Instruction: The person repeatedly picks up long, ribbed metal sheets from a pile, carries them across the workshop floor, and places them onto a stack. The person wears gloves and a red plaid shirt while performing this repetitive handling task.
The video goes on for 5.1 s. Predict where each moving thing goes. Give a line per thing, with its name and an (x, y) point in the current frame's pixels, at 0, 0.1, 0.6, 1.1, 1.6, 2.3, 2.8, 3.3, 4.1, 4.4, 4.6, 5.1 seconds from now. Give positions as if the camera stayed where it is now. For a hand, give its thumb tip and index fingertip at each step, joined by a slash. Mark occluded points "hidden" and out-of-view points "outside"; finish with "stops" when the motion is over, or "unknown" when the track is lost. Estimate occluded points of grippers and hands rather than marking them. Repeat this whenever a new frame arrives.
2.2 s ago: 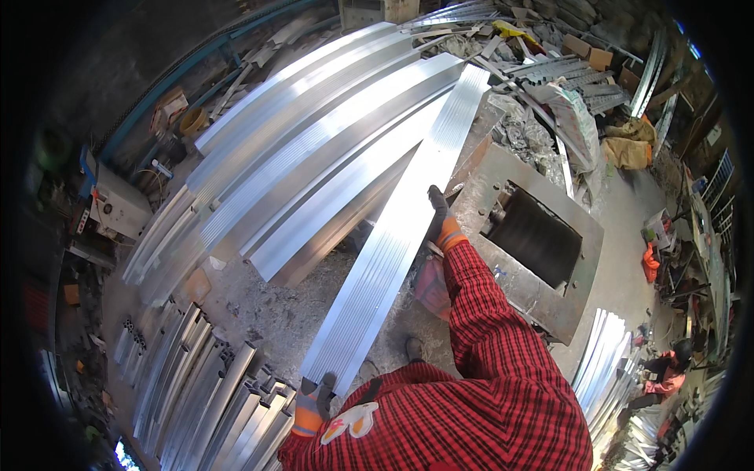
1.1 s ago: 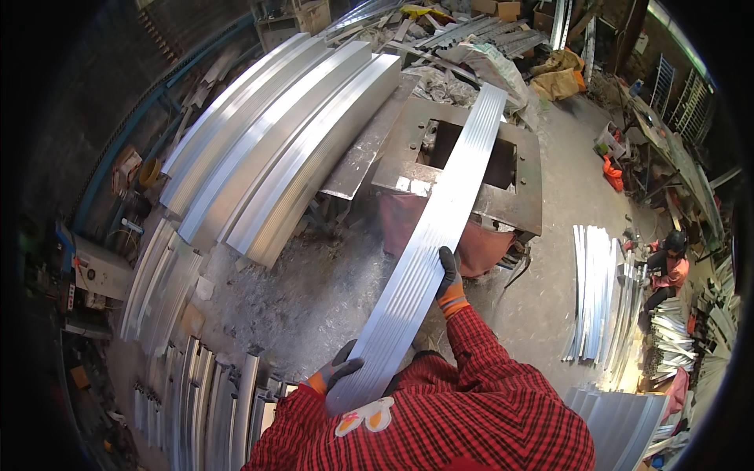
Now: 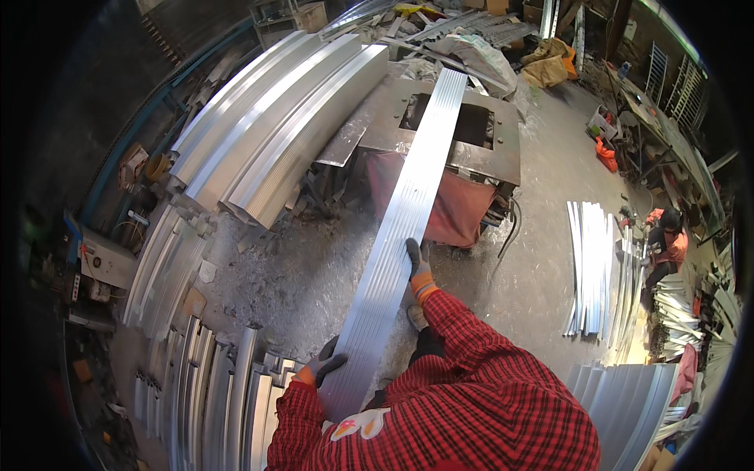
long ribbed rectangular aluminum tube: (403, 224) (399, 231) (401, 190) (429, 139) (396, 207) (402, 224) (429, 145) (421, 173) (408, 227) (432, 176) (447, 158) (425, 179)
left hand: (345, 357)/(343, 336) (334, 377)/(333, 355) (336, 335)/(345, 336) (393, 198)/(406, 214) (328, 335)/(331, 326) (327, 384)/(326, 365) (402, 202)/(400, 205) (381, 268)/(380, 261) (348, 370)/(337, 343) (402, 257)/(399, 256) (424, 203)/(428, 215) (396, 271)/(385, 261)
right hand: (410, 242)/(413, 236) (398, 265)/(406, 255) (396, 230)/(412, 232) (425, 143)/(427, 145) (382, 255)/(405, 252) (371, 312)/(380, 296) (437, 143)/(429, 148) (429, 191)/(423, 195) (402, 291)/(396, 284) (423, 211)/(425, 201) (444, 175)/(451, 175) (438, 178)/(424, 185)

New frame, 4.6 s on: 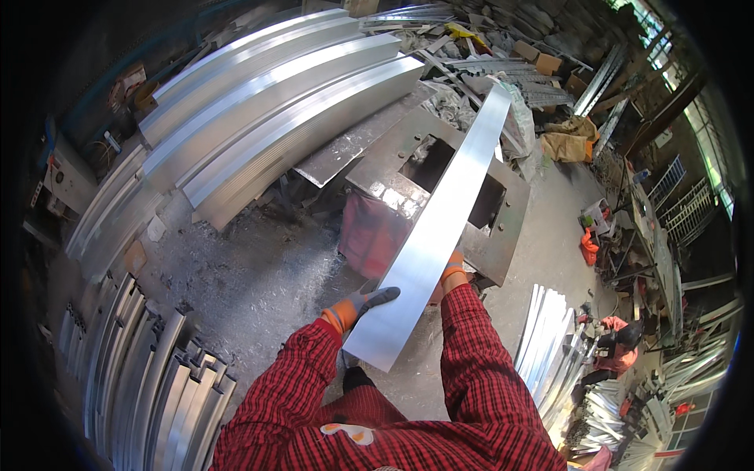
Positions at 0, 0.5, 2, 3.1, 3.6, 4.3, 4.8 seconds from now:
long ribbed rectangular aluminum tube: (439, 230) (407, 253) (438, 198) (363, 284) (431, 226) (435, 224) (373, 302)
left hand: (395, 292)/(395, 295) (339, 351)/(332, 322) (401, 247)/(399, 247) (245, 427)/(244, 400) (365, 322)/(363, 307) (374, 310)/(369, 299) (269, 434)/(267, 400)
right hand: (428, 239)/(434, 239) (421, 254)/(402, 251) (466, 180)/(453, 182) (327, 369)/(313, 366) (430, 258)/(413, 246) (448, 239)/(437, 233) (344, 361)/(347, 346)

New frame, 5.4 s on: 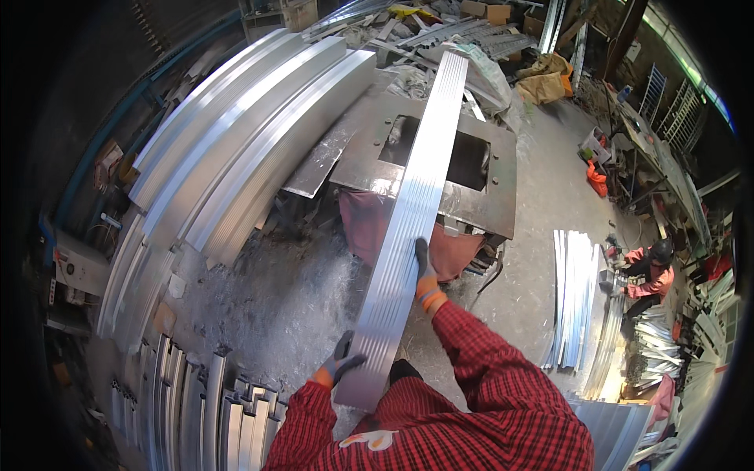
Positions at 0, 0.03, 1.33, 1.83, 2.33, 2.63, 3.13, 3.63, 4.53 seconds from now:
long ribbed rectangular aluminum tube: (412, 221) (415, 214) (370, 308) (383, 267) (429, 171) (436, 167) (402, 253) (404, 274) (438, 184)
left hand: (358, 366)/(351, 346) (364, 350)/(358, 334) (308, 452)/(311, 438) (317, 417)/(315, 401) (414, 225)/(414, 231) (419, 213)/(421, 218) (357, 368)/(357, 348) (352, 408)/(351, 387) (414, 239)/(418, 246)
right hand: (420, 248)/(398, 251) (426, 229)/(403, 232) (353, 395)/(356, 378) (392, 317)/(370, 313) (440, 202)/(425, 201) (451, 205)/(435, 202) (411, 291)/(396, 286) (398, 342)/(391, 338) (451, 188)/(439, 190)

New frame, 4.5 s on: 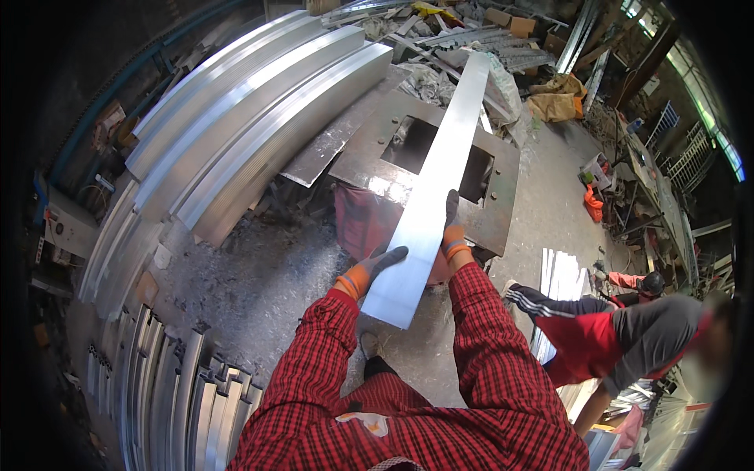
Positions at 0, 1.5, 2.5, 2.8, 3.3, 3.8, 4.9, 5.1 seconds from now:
long ribbed rectangular aluminum tube: (435, 192) (427, 196) (351, 314) (346, 326) (320, 294) (139, 341) (253, 458) (292, 452)
left hand: (404, 245)/(406, 251) (385, 265)/(389, 269) (282, 444)/(284, 415) (277, 460)/(277, 430) (262, 456)/(247, 434) (166, 398)/(185, 367) (186, 453)/(176, 436) (233, 451)/(227, 429)
right hand: (447, 196)/(434, 196) (438, 206)/(417, 211) (367, 328)/(361, 315) (368, 322)/(354, 311) (314, 346)/(338, 313) (237, 416)/(231, 377) (308, 419)/(268, 421) (332, 444)/(283, 439)

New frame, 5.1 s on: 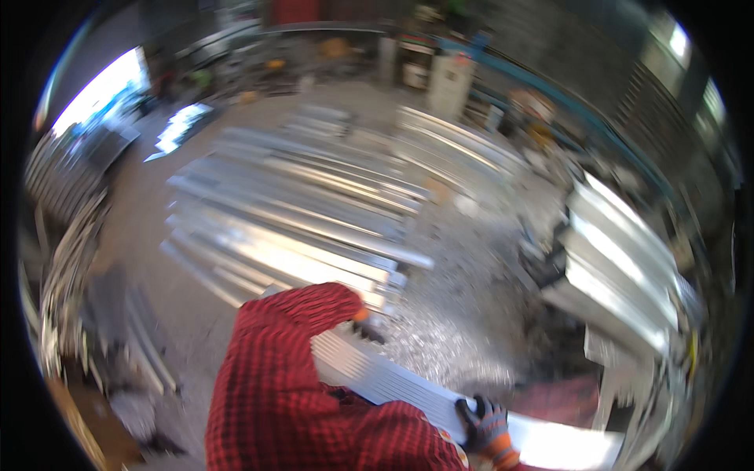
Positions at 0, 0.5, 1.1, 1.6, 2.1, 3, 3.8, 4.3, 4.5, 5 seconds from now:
long ribbed rectangular aluminum tube: (430, 406) (529, 430) (584, 432) (552, 433) (532, 430) (594, 429) (536, 407) (571, 412) (583, 417) (593, 419)
left hand: (400, 339)/(409, 327) (418, 403)/(432, 393) (569, 428)/(556, 423) (533, 423)/(515, 422) (453, 409)/(455, 402) (581, 419)/(566, 425) (439, 379)/(441, 374) (506, 398)/(496, 389) (543, 417)/(538, 406) (560, 419)/(556, 413)
right hand: (454, 440)/(458, 401) (527, 441)/(526, 415) (596, 447)/(599, 448) (564, 440)/(559, 429) (513, 435)/(507, 427) (604, 433)/(592, 435) (495, 407)/(497, 413) (544, 429)/(542, 411) (559, 415)/(551, 415) (592, 429)/(587, 420)

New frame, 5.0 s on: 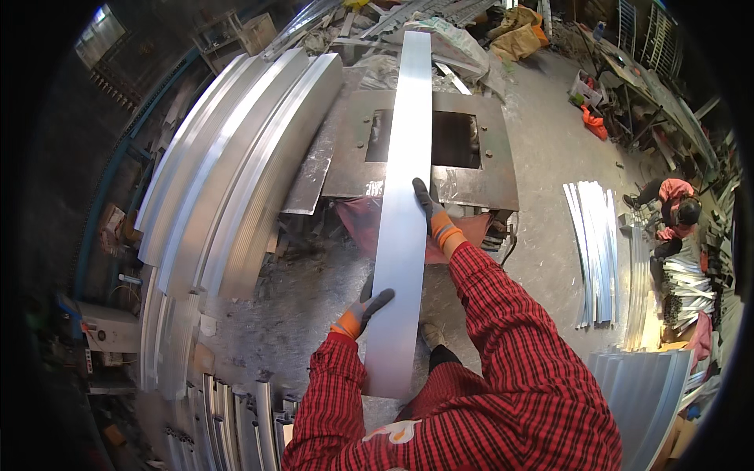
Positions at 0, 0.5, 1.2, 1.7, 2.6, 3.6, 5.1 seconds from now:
long ribbed rectangular aluminum tube: (405, 200) (390, 287) (393, 255) (422, 185) (385, 297) (402, 212) (443, 248)
right hand: (423, 188)/(412, 190) (391, 337)/(388, 326) (417, 281)/(395, 278) (441, 189)/(432, 184) (381, 380)/(391, 356) (422, 228)/(408, 235) (411, 300)/(414, 277)

